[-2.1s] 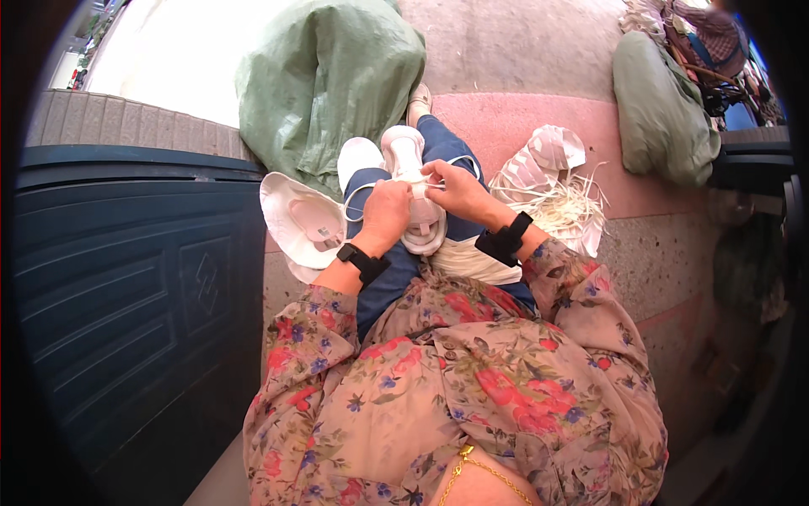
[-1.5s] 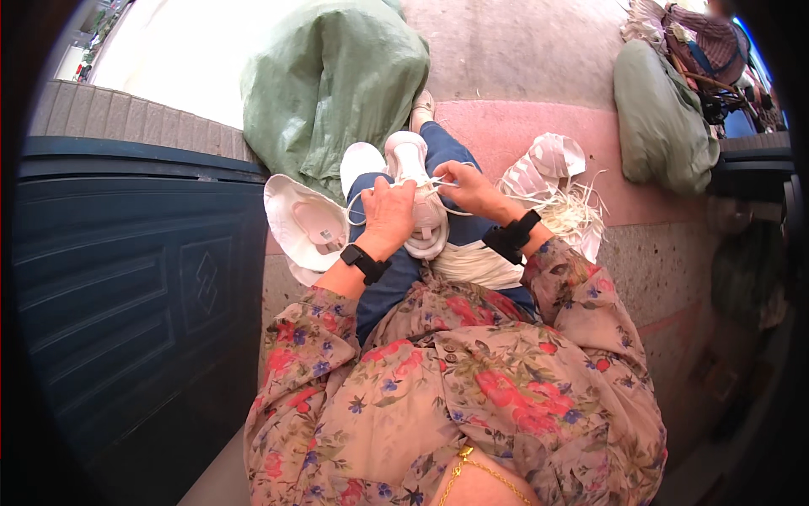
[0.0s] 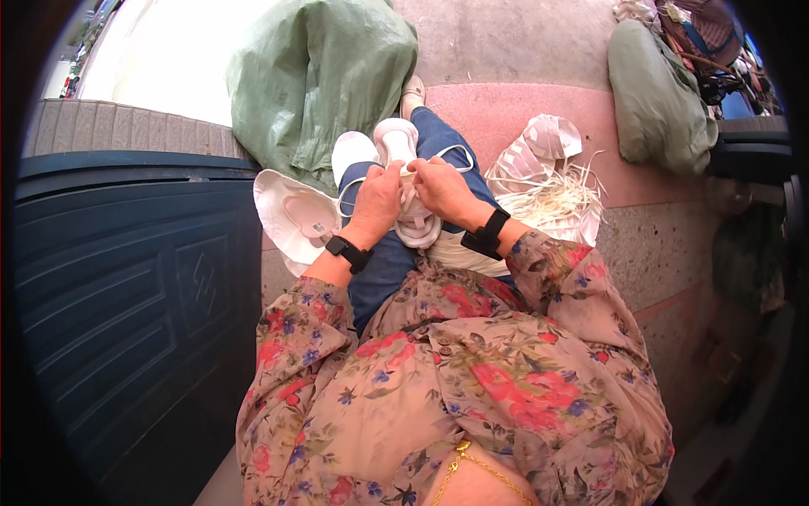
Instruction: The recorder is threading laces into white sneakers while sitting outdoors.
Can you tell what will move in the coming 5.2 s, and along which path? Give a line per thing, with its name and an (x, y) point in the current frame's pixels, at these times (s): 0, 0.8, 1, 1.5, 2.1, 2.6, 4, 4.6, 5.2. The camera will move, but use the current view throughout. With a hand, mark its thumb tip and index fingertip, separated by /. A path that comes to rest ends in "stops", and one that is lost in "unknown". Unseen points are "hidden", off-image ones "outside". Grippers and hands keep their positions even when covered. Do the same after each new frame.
white shoelace: (407, 172) (376, 184) (374, 190) (396, 179) (406, 177) (371, 185) (372, 195) (407, 182) (436, 184)
left hand: (395, 186)/(398, 164) (229, 182)/(236, 177) (151, 225)/(154, 219) (369, 173)/(363, 156) (398, 176)/(393, 174) (419, 172)/(413, 170) (157, 207)/(173, 207) (372, 168)/(366, 156) (383, 167)/(377, 165)
right hand: (420, 183)/(413, 171) (443, 146)/(440, 151) (432, 173)/(431, 170) (432, 190)/(430, 185) (426, 178)/(418, 170) (429, 167)/(428, 156) (422, 178)/(425, 172) (437, 188)/(441, 191) (603, 186)/(588, 179)

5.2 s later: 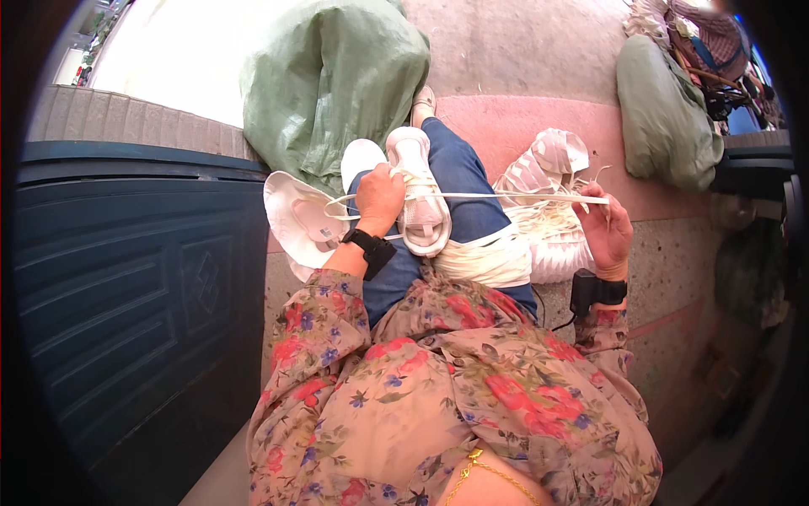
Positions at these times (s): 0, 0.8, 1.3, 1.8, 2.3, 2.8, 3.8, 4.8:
white shoelace: (445, 195) (415, 197) (419, 195) (420, 195) (419, 195) (421, 193) (449, 169) (444, 192)
left hand: (393, 176)/(386, 174) (210, 172)/(218, 167) (379, 215)/(379, 214) (393, 204)/(392, 207) (394, 198)/(391, 205) (404, 202)/(394, 203) (444, 165)/(435, 138) (383, 188)/(395, 171)
right hand: (609, 201)/(595, 195) (619, 193)/(616, 207) (518, 196)/(512, 194) (453, 204)/(454, 204) (452, 192)/(453, 191) (446, 196)/(450, 195) (443, 208)/(441, 203) (563, 106)/(542, 106)

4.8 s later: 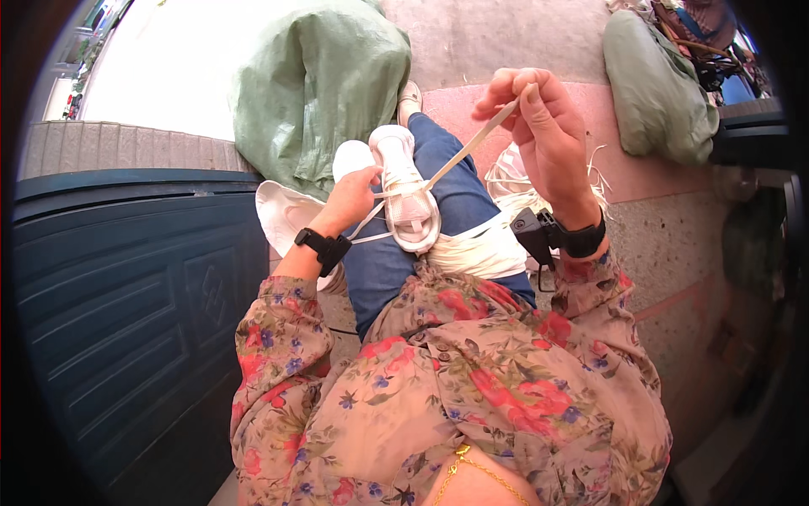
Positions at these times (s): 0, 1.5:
white shoelace: (426, 186) (408, 182)

